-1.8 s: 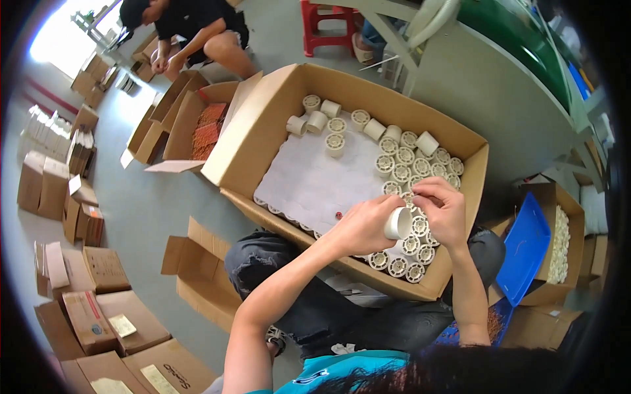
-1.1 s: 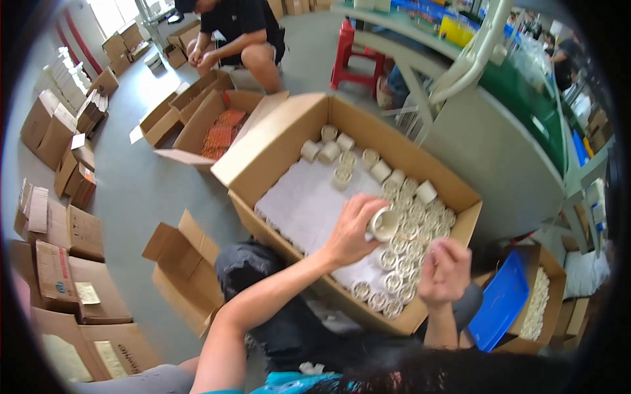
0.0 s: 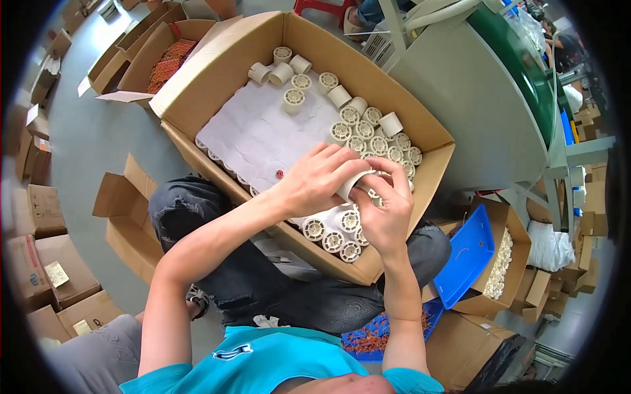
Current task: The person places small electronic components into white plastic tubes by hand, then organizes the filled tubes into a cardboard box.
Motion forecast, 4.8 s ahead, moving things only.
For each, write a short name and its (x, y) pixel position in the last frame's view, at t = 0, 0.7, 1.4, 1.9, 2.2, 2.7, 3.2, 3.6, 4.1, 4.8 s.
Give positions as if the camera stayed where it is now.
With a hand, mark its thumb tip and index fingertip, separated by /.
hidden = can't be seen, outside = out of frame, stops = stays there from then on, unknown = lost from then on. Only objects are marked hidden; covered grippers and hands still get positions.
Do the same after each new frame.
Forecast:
white plastic tube: (354, 184) (348, 182) (391, 185) (468, 114) (522, 29) hidden hidden hidden (520, 12) (520, 12)
white plastic tube: (341, 157) (341, 157) (341, 157) (341, 157) (341, 157) (328, 127) (270, 79) (307, 114) (330, 146) (320, 125)
small red wired component: (363, 183) (345, 179) (342, 175) hidden hidden hidden hidden hidden hidden hidden
small red wired component: (280, 174) (280, 174) (280, 174) (280, 174) (280, 174) (280, 174) (285, 165) (359, 140) (372, 146) (378, 152)
left hand: (343, 195)/(366, 167) (344, 189)/(355, 165) (345, 188)/(354, 158) (310, 167)/(331, 135) (317, 183)/(337, 165) (330, 141)/(336, 116) (310, 82)/(303, 64) (343, 137)/(341, 116) (337, 177)/(336, 154) (328, 132)/(324, 99)
right hand: (352, 191)/(356, 179) (343, 183)/(340, 171) (341, 182)/(342, 172) (465, 115)/(475, 108) (507, 16)/(529, 27) (448, 63)/(465, 55) (292, 175)/(286, 170) (361, 144)/(359, 127) (371, 148)/(370, 133) (384, 157)/(384, 149)

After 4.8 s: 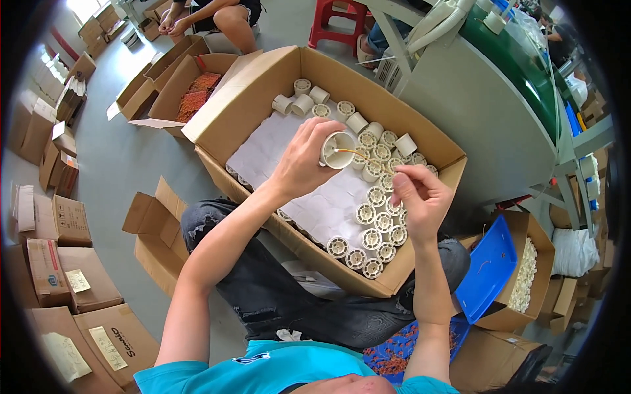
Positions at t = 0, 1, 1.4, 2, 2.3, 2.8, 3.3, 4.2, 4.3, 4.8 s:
white plastic tube: (337, 151) (357, 174) (357, 177) (362, 182) (365, 180) (361, 179) (362, 173) (499, 22) (493, 25) hidden
small red wired component: (390, 172) (364, 174) (358, 174) hidden hidden hidden (361, 171) hidden hidden hidden
left hand: (347, 158)/(341, 129) (352, 183)/(364, 155) (356, 190)/(367, 162) (357, 191)/(371, 165) (353, 186)/(368, 163) (353, 191)/(368, 164) (366, 190)/(375, 152) (338, 262)/(344, 246) (337, 263)/(343, 249) (326, 255)/(333, 242)
right hand: (396, 176)/(396, 170) (359, 184)/(366, 170) (356, 181)/(357, 168) (360, 183)/(359, 172) (361, 182)/(359, 171) (357, 182)/(355, 171) (367, 175)/(366, 161) (491, 18)/(514, 22) (486, 27)/(510, 24) (515, 257)/(538, 260)

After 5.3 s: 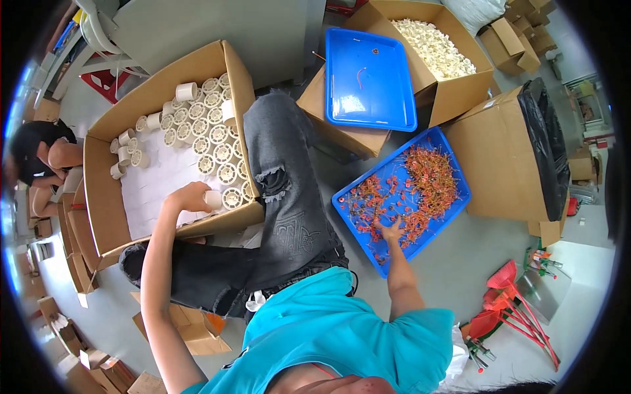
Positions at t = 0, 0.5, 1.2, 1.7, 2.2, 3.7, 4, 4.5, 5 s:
bunch of red wired components: (380, 205) (369, 191) (386, 201) (423, 114) (362, 81) stops
bunch of red wired components: (414, 225) (414, 225) (414, 225) (414, 225) (414, 225) (413, 213) (408, 217) (416, 213) (418, 75)
left hand: (208, 213)/(211, 197) (204, 209)/(205, 198) (207, 209)/(208, 195) (209, 206)/(209, 191) (205, 211)/(204, 197) (199, 207)/(198, 198) (199, 210)/(195, 194) (210, 209)/(207, 187) (217, 206)/(213, 181)
right hand: (375, 224)/(400, 214) (355, 187)/(373, 172) (389, 195)/(392, 191) (435, 99)/(443, 93) (395, 109)/(399, 98) (401, 210)/(425, 209) (399, 212)/(412, 216) (418, 204)/(420, 194) (423, 78)/(418, 66)

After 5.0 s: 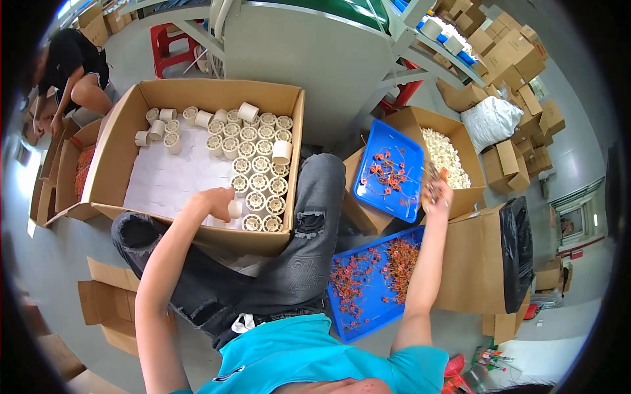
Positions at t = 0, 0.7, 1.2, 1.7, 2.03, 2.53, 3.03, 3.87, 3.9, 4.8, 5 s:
white plastic tube: (235, 208) (238, 194) (245, 177) (258, 160) (226, 143) (217, 129) (211, 116) (208, 119) (208, 119) (229, 136) (226, 136)
bunch of red wired components: (434, 181) (395, 171) (395, 171) (395, 171) hidden hidden hidden hidden hidden hidden hidden
small red wired component: hidden hidden hidden hidden (291, 102) (239, 120) (253, 94) (230, 103) (231, 104) (226, 127) hidden
left hand: (227, 223)/(231, 200) (223, 208)/(230, 188) (246, 192)/(238, 166) (263, 177)/(253, 151) (235, 146)/(238, 135) (227, 137)/(227, 129) (226, 122)/(209, 100) (222, 123)/(207, 97) (223, 124)/(208, 98) (238, 145)/(231, 116) (237, 145)/(231, 117)
right hand: (435, 185)/(434, 174) (368, 183)/(366, 178) (408, 178)/(405, 169) (429, 145)/(428, 141) (298, 100)/(293, 96) (244, 120)/(238, 115) (257, 99)/(255, 86) (238, 111)/(234, 95) (237, 111)/(233, 96) (227, 134)/(222, 125) (227, 135)/(222, 126)

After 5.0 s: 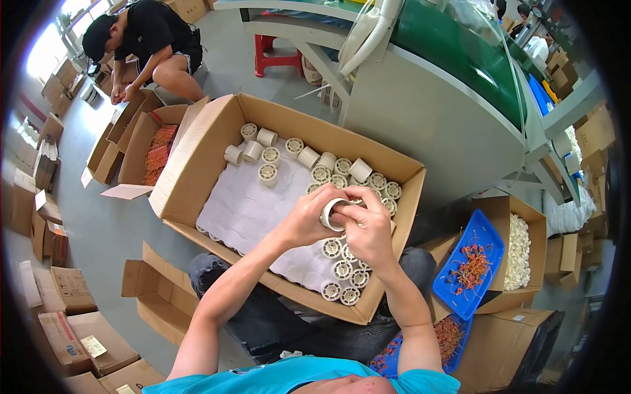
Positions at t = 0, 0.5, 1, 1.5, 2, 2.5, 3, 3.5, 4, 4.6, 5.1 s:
white plastic tube: (335, 215) (332, 218) (333, 213) (335, 207) (437, 3) stops
white plastic tube: (267, 174) (267, 174) (267, 174) (267, 174) (267, 174) (256, 167) (293, 153) (303, 162) (373, 292) (368, 290) (321, 300)
small red wired component: hidden hidden hidden hidden hidden hidden (457, 279) (466, 284) (411, 277) (404, 273) (381, 302)
left hand: (345, 228)/(347, 199) (344, 226)/(343, 201) (346, 222)/(345, 198) (348, 228)/(340, 185) (277, 184)/(269, 153) (263, 183)/(255, 162) (301, 154)/(286, 148) (281, 148)/(308, 153) (377, 308)/(375, 271) (371, 304)/(366, 273) (334, 300)/(322, 267)
right hand: (338, 218)/(335, 208) (335, 219)/(332, 210) (339, 212)/(335, 202) (335, 225)/(338, 198) (426, 9)/outside (490, 106)/(515, 90) (450, 283)/(455, 279) (470, 282)/(473, 277) (413, 283)/(411, 266) (407, 277)/(411, 266) (377, 304)/(390, 297)

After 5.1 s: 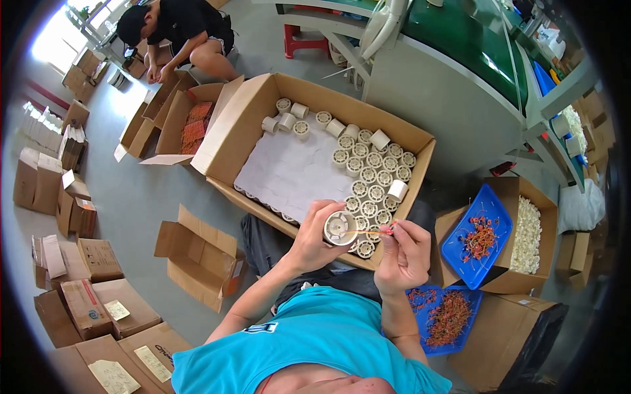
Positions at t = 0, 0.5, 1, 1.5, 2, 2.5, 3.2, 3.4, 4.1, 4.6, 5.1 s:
white plastic tube: (340, 229) (320, 232) (326, 235) (336, 233) (333, 237) (347, 244) (363, 240) (361, 235) (353, 236) (373, 216) (459, 20)
small red wired component: (386, 230) (360, 225) (353, 230) hidden hidden hidden hidden hidden hidden (359, 213) hidden
left hand: (351, 239)/(342, 205) (344, 243)/(331, 208) (341, 242)/(337, 208) (343, 237)/(343, 215) (339, 240)/(342, 218) (343, 244)/(351, 220) (350, 239)/(361, 217) (348, 236)/(359, 215) (341, 239)/(355, 218) (369, 223)/(373, 197) (460, 31)/(443, 11)
right hand: (384, 234)/(393, 225) (361, 227)/(366, 220) (356, 234)/(360, 225) (336, 236)/(339, 225) (335, 238)/(335, 227) (339, 241)/(342, 231) (348, 240)/(350, 231) (347, 238)/(349, 228) (343, 236)/(344, 226) (387, 231)/(391, 219) (453, 263)/(458, 255)

